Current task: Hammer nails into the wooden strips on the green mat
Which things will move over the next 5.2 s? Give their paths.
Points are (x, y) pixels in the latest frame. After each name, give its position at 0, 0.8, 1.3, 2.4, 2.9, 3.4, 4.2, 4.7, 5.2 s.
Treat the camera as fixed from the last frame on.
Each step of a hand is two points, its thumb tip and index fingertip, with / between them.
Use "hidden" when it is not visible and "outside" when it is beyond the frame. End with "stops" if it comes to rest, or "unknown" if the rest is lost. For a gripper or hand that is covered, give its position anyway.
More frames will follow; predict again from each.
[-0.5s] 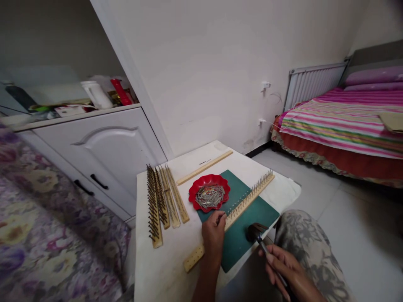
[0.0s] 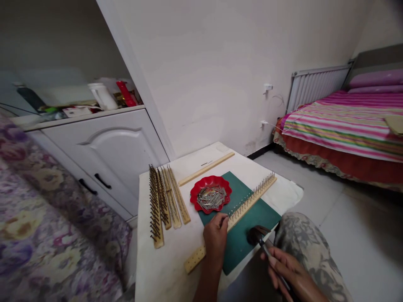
claw hammer: (263, 245) (234, 223) (233, 223) hidden hidden (251, 251) (256, 246) (255, 246) (247, 226)
small metal nail: hidden hidden hidden hidden hidden (216, 215) (227, 222) (231, 221) hidden
left hand: (227, 219)/(229, 219) (224, 221)/(229, 221) (224, 223)/(228, 221) (205, 203)/(206, 205) (205, 203)/(205, 203) (213, 220)/(216, 223) (225, 227)/(229, 231) (229, 223)/(233, 226) (228, 225)/(232, 227)
right hand: (269, 255)/(263, 261) (235, 227)/(233, 232) (234, 229)/(232, 235) unknown

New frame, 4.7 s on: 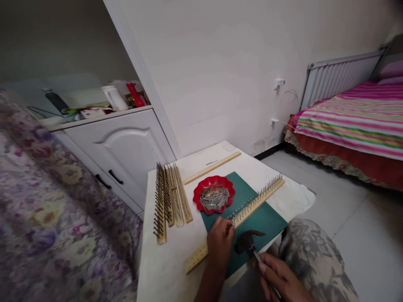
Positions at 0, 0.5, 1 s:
claw hammer: (255, 253) (246, 232) (239, 232)
right hand: (257, 262)/(259, 277) (249, 241)/(247, 249) (242, 240)/(244, 252)

